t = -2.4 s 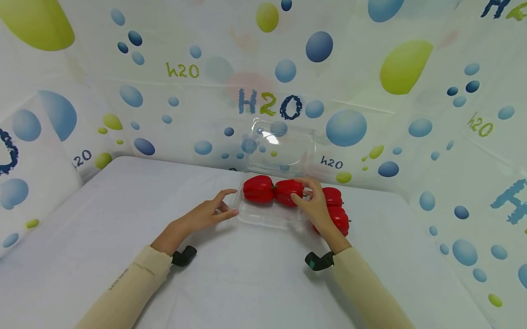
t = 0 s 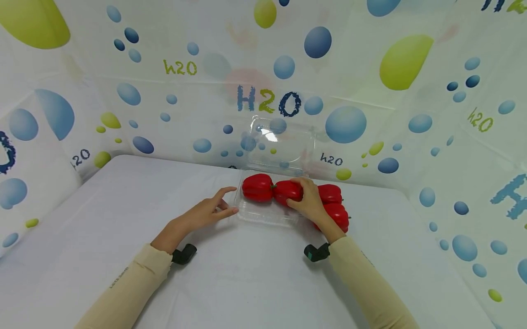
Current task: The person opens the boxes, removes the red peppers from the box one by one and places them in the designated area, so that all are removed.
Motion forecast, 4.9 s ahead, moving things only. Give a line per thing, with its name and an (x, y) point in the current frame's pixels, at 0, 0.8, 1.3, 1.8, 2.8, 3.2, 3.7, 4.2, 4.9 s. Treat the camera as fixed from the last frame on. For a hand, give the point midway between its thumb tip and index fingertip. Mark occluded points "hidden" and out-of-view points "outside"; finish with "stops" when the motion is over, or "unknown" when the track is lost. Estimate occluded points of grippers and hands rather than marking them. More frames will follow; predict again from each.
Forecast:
red bell pepper: (288, 193) (289, 195) (290, 194) (291, 192) (292, 195) (291, 196) (291, 196) (292, 195) (299, 194)
right hand: (283, 191) (284, 191) (285, 190) (286, 189) (288, 192) (288, 194) (287, 194) (289, 193) (298, 191)

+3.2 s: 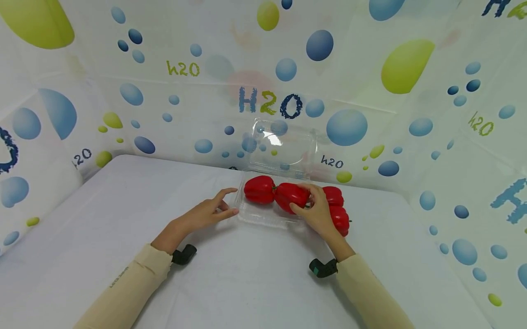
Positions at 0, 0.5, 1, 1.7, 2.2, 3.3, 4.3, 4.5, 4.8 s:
red bell pepper: (291, 197) (292, 197) (292, 197) (300, 195) (306, 195) (321, 190) (337, 187) (339, 187) (343, 187)
right hand: (289, 195) (288, 195) (290, 195) (299, 193) (305, 192) (319, 187) (337, 184) (340, 184) (343, 184)

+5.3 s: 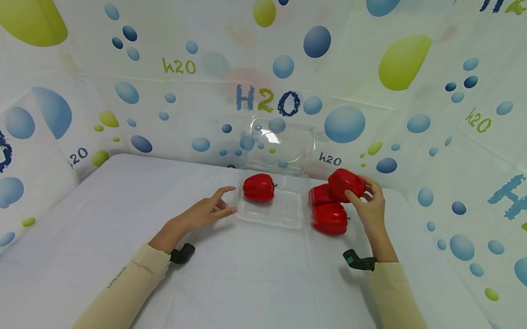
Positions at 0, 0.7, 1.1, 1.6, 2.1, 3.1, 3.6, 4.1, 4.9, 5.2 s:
red bell pepper: (347, 186) (353, 187) (356, 188) (359, 192) (359, 197) (358, 201) stops
right hand: (348, 182) (355, 184) (358, 185) (360, 188) (360, 192) (357, 198) (355, 200) (354, 198) (354, 197) (355, 194)

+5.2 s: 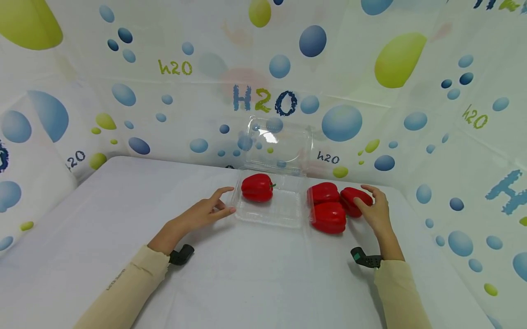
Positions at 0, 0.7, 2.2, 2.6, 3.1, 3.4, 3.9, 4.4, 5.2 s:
right hand: (353, 192) (355, 185) (325, 187) (314, 191) (297, 198) (291, 202) (283, 204) (278, 201) (272, 193)

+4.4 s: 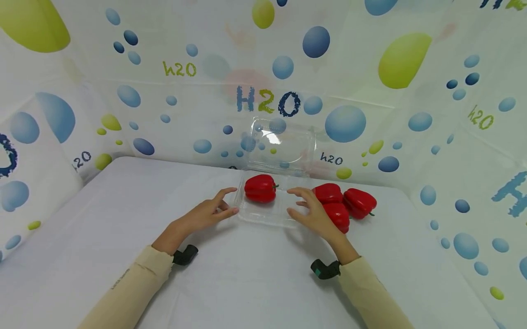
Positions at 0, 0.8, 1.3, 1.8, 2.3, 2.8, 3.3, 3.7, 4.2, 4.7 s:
right hand: (281, 201) (275, 194) (272, 190) (268, 186) (263, 185) (258, 186) (260, 188) stops

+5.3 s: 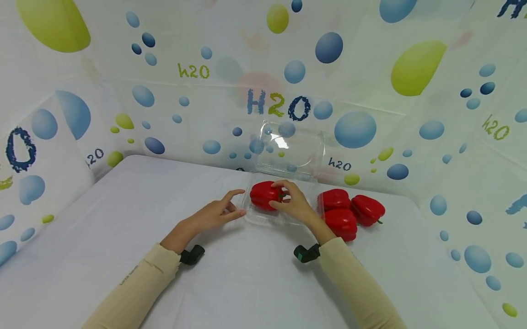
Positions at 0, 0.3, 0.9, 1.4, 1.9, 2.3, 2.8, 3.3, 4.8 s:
red bell pepper: (266, 196) (266, 196) (272, 198) (275, 198) (278, 200) (281, 201) (287, 203) (293, 202) (307, 201)
right hand: (265, 195) (266, 195) (272, 198) (276, 200) (279, 202) (282, 204) (289, 205) (296, 204) (312, 204)

